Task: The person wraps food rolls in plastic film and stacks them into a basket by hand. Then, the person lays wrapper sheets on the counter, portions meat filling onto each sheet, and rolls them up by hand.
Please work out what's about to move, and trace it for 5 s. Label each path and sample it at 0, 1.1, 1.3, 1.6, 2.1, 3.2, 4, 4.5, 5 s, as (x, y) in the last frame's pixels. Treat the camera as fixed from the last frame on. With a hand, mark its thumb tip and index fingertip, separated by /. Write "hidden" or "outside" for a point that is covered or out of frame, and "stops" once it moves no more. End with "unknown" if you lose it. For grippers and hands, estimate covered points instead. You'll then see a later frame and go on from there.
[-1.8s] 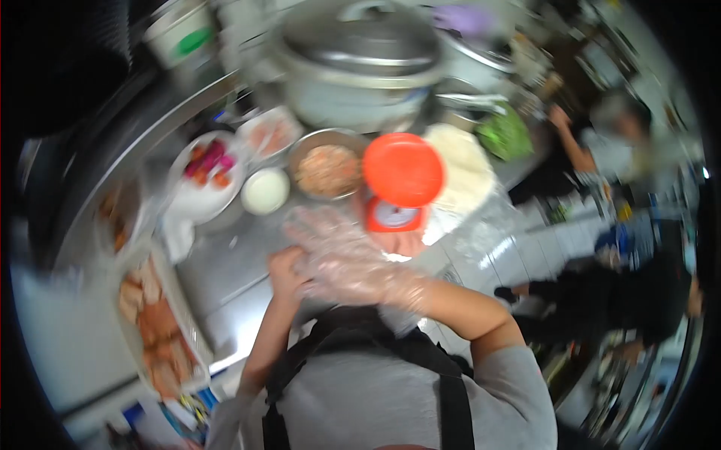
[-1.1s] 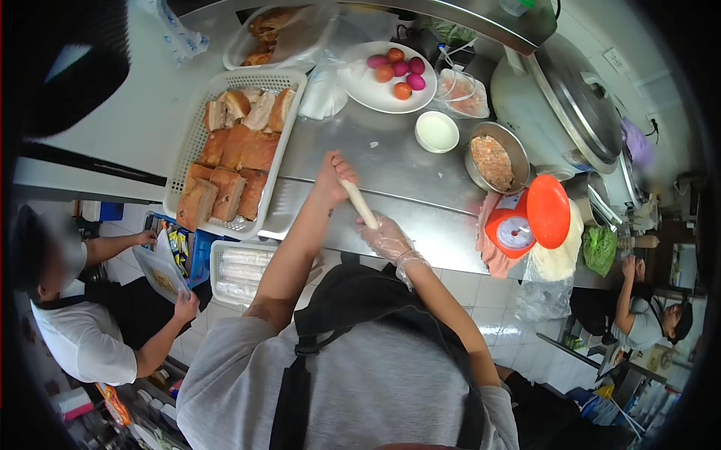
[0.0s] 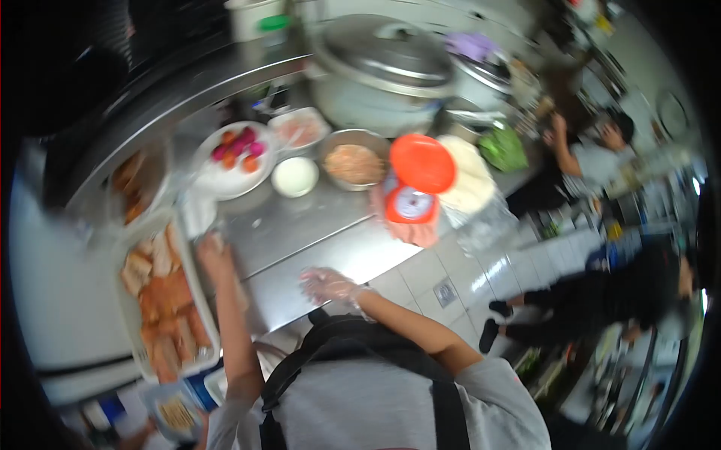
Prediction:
wrapped spring roll: (238, 287) (228, 272) stops
thin round wrapper sheet: (465, 174) (465, 174) (465, 174) (465, 174) (512, 165) (420, 203) (318, 243) stops
left hand: (224, 247)/(209, 231) (476, 206)/(486, 198) (468, 190)/(473, 179) (468, 183)/(465, 180) (524, 153)/(517, 152) (380, 205)/(371, 193) (288, 250)/(296, 229) (350, 254)/(342, 222) (330, 188)/(325, 171)
right hand: (306, 288)/(300, 277) (459, 242)/(453, 236) (482, 255)/(477, 248) (493, 256)/(492, 249) (509, 194)/(518, 194) (453, 200)/(448, 193) (352, 268)/(362, 233) (348, 170)/(352, 140) (335, 177)/(345, 146)

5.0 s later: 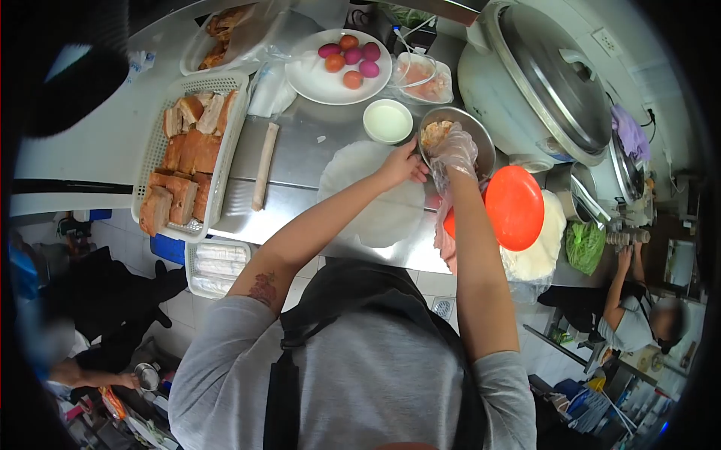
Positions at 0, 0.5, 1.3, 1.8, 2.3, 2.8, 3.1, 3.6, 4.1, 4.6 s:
portion of meat filling: (436, 134) (430, 133) (434, 133) (472, 143) (542, 215) (550, 220) (521, 212) (509, 194) (511, 206) (509, 200)
left hand: (415, 157)/(421, 137) (432, 155)/(427, 149) (429, 153)/(427, 152) (394, 217)/(405, 203) (376, 253)/(397, 245) (354, 219)/(360, 197) (358, 227)/(356, 204) (356, 243)/(351, 222) (365, 255)/(366, 238) (358, 259)/(363, 242)
right hand: (427, 151)/(457, 129) (432, 147)/(443, 142) (427, 140)/(436, 126) (458, 150)/(467, 130) (564, 222)/(548, 209) (572, 231)/(560, 214) (524, 217)/(525, 191) (507, 216)/(516, 191) (525, 221)/(530, 202) (527, 217)/(530, 199)

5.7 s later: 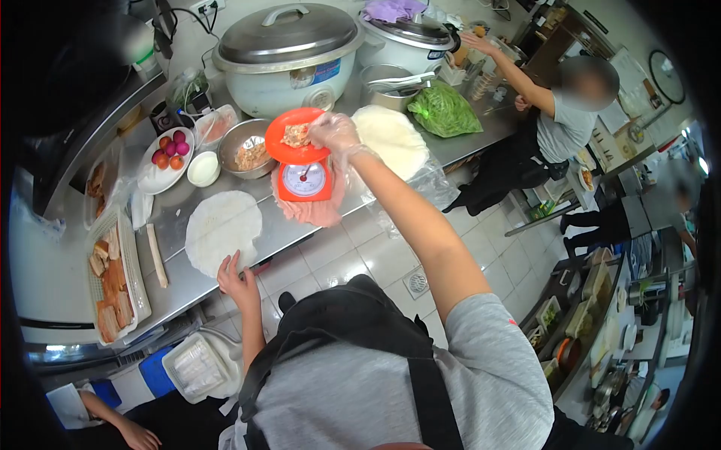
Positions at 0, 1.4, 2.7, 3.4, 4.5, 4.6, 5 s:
portion of meat filling: (296, 136) (296, 136) (221, 211) (249, 196) (222, 235) (217, 237) (215, 236)
left hand: (246, 270)/(237, 252) (225, 270)/(219, 254) (202, 266)/(202, 253) (236, 246)/(232, 224) (205, 240)/(202, 224) (202, 241)/(198, 225) (197, 243)/(195, 229)
right hand: (309, 128)/(311, 134) (240, 87)/(238, 80) (206, 220)/(196, 205) (233, 174)/(224, 181) (211, 241)/(208, 225) (212, 239)/(207, 225) (206, 235)/(208, 222)

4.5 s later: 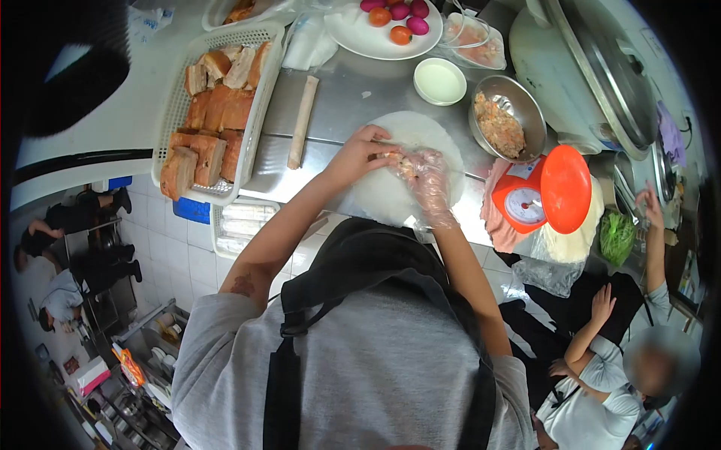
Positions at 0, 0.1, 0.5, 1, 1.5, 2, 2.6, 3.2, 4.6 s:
portion of meat filling: (403, 165) (397, 162) (393, 160) (391, 156) (395, 158) (399, 162) (411, 167) (402, 162) (428, 173)
left hand: (390, 166)/(399, 146) (385, 166)/(395, 144) (376, 159)/(386, 143) (380, 158)/(389, 145) (388, 165)/(397, 144) (391, 166)/(400, 151) (396, 164)/(405, 153) (395, 162)/(401, 151) (410, 169)/(412, 159)
right hand: (394, 170)/(403, 151) (397, 169)/(403, 151) (393, 159)/(404, 146) (389, 152)/(400, 143) (401, 164)/(410, 158) (401, 166)/(412, 152) (413, 164)/(420, 152) (392, 165)/(407, 147) (436, 172)/(441, 160)

